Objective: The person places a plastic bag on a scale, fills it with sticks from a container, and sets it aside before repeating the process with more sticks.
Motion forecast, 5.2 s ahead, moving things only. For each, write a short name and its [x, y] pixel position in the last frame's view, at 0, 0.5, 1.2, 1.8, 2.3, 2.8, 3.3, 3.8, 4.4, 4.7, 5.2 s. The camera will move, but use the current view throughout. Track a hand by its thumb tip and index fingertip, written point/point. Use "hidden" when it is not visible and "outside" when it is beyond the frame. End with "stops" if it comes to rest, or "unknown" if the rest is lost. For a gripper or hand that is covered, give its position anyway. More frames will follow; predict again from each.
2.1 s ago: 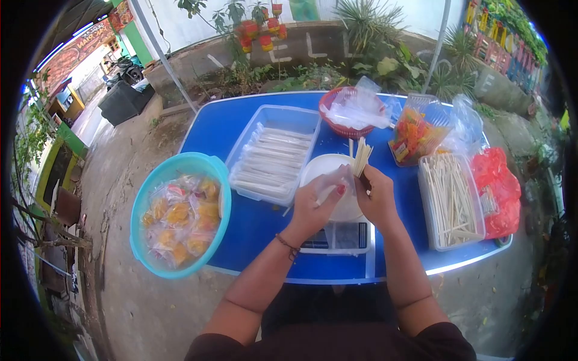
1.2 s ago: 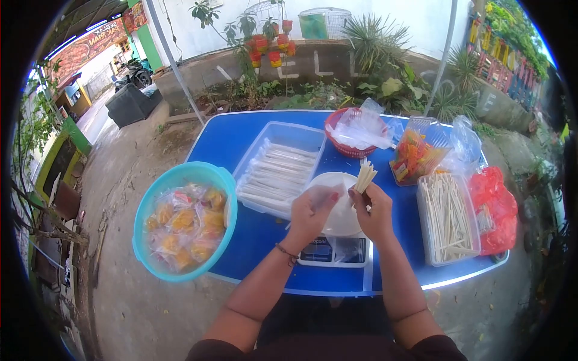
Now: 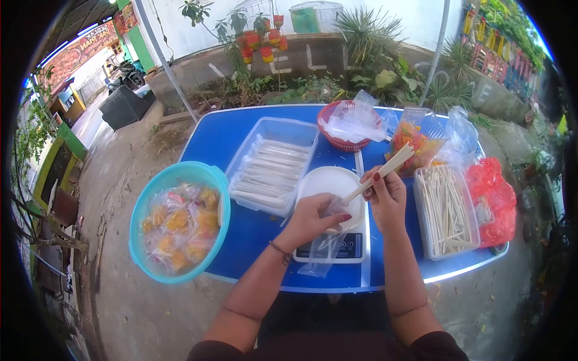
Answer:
bundle of pale sticks: [377, 175] [384, 171] [372, 175] [354, 185] [352, 193] [344, 201] [331, 223] [350, 196] [350, 204] [347, 210] [347, 209]
clear plastic bag: [326, 236] [325, 236] [331, 238] [322, 231] [324, 232] [323, 227] [319, 221] [340, 188] [343, 194] [340, 200] [339, 198]
left hand: [347, 218]/[345, 211] [346, 221]/[347, 207] [345, 211]/[346, 201] [336, 201]/[338, 197] [338, 203]/[339, 199] [334, 198]/[336, 196] [324, 188]/[325, 183] [342, 209]/[340, 197] [345, 218]/[341, 207] stops
right hand: [378, 173]/[369, 175] [386, 169]/[377, 170] [370, 172]/[363, 175] [348, 187]/[344, 181] [352, 183]/[369, 150] [345, 189]/[352, 161] [331, 204]/[332, 198] [347, 193]/[349, 185] [359, 186]/[368, 166] [358, 186]/[366, 168] [359, 186]/[362, 175]

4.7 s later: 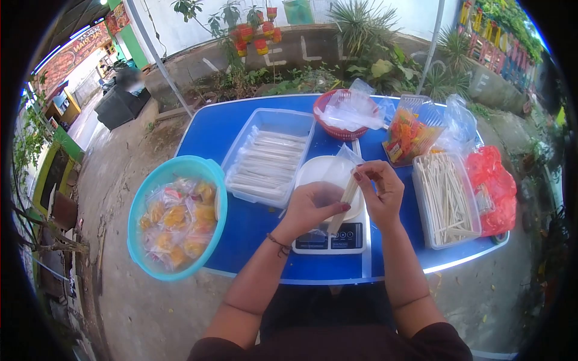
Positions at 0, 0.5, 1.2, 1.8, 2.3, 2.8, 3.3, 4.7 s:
bundle of pale sticks: [346, 199] [345, 198] [347, 203] [352, 198] [371, 179] [355, 188] [332, 167] [325, 166]
clear plastic bag: [339, 190] [337, 188] [338, 190] [344, 183] [366, 167] [345, 176] [317, 160] [309, 162]
left hand: [346, 208]/[342, 197] [345, 209]/[341, 197] [343, 206]/[341, 199] [343, 206]/[345, 198] [340, 202]/[344, 187] [343, 205]/[343, 194] [327, 183]/[321, 172] [321, 181]/[317, 170]
right hand: [356, 175]/[364, 156] [357, 175]/[360, 163] [356, 171]/[350, 168] [364, 167]/[355, 166] [375, 161]/[369, 161] [356, 171]/[351, 168] [330, 192]/[332, 180] [330, 194]/[330, 183]

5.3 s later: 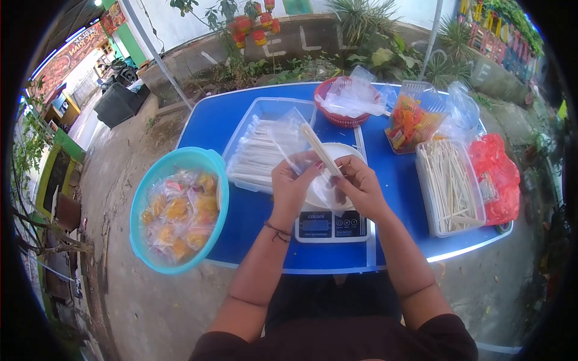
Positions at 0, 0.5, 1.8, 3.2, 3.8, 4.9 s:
bundle of pale sticks: [324, 157] [321, 158] [322, 157] [318, 157] [317, 159] [307, 154]
left hand: [318, 166]/[316, 154] [312, 164]/[311, 153] [311, 158]/[314, 154] [310, 158]/[311, 152] [309, 155]/[311, 152] [305, 152]/[303, 143]

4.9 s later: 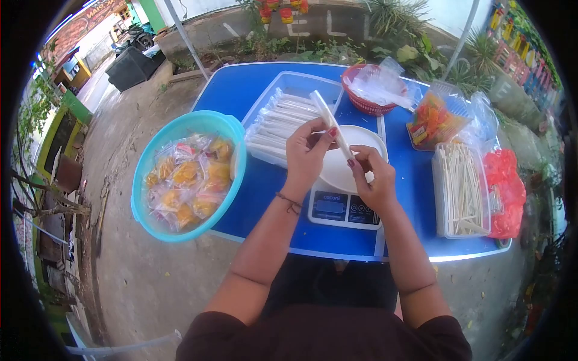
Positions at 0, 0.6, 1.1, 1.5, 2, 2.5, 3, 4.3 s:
bundle of pale sticks: [335, 132] [317, 120] [292, 87] [304, 91] [307, 100] [308, 101] [309, 100] hidden
clear plastic bag: [333, 129] [316, 117] [292, 87] [304, 91] [307, 100] [308, 101] [309, 100] hidden
left hand: [333, 130]/[331, 121] [312, 123]/[288, 95] [288, 90]/[280, 76] [297, 98]/[289, 79] [300, 103]/[293, 90] [310, 105]/[303, 98] [309, 103]/[302, 92] [456, 194]/[463, 179]
right hand: [354, 163]/[354, 149] [338, 156]/[339, 143] [308, 97]/[304, 89] [319, 92]/[316, 86] [321, 99]/[320, 98] [318, 104]/[320, 101] [315, 96]/[314, 93] [467, 185]/[473, 181]

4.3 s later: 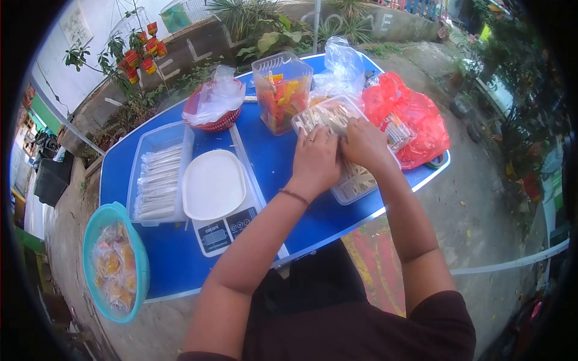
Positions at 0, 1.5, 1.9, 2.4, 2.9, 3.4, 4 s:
bundle of pale sticks: [336, 126] [356, 65] [357, 92] [355, 112] [363, 105] [337, 61] [175, 123]
left hand: [335, 155]/[335, 136] [358, 143]/[344, 113] [341, 145]/[319, 103] [357, 158]/[325, 107] [358, 150]/[321, 105] [300, 112]/[298, 91] [148, 160]/[156, 138]
right hand: [346, 138]/[353, 130] [350, 51]/[343, 52] [353, 74]/[348, 68] [349, 98]/[359, 85] [357, 87]/[349, 98] [330, 36]/[320, 58] [164, 125]/[168, 137]

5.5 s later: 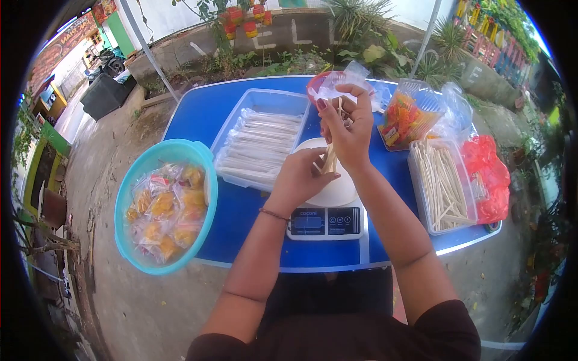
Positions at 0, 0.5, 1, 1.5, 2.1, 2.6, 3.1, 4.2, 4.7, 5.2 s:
bundle of pale sticks: [334, 140] [334, 141] [335, 140] [315, 147] [324, 159] [324, 158] [320, 159] [311, 156] [322, 159] [306, 153]
left hand: [336, 177]/[328, 156] [325, 178]/[325, 157] [338, 167]/[332, 139] [318, 149]/[330, 142] [327, 156]/[338, 147] [331, 158]/[335, 145] [329, 160]/[327, 145] [317, 154]/[316, 139] [330, 161]/[332, 142] [316, 154]/[314, 137]
right hand: [322, 104]/[333, 94] [316, 114]/[316, 127] [321, 118]/[318, 130] [339, 139]/[342, 132] [336, 167]/[336, 161] [338, 169]/[338, 164] [338, 168]/[338, 162] [343, 163]/[347, 157] [337, 170]/[339, 172] [350, 160]/[352, 163]

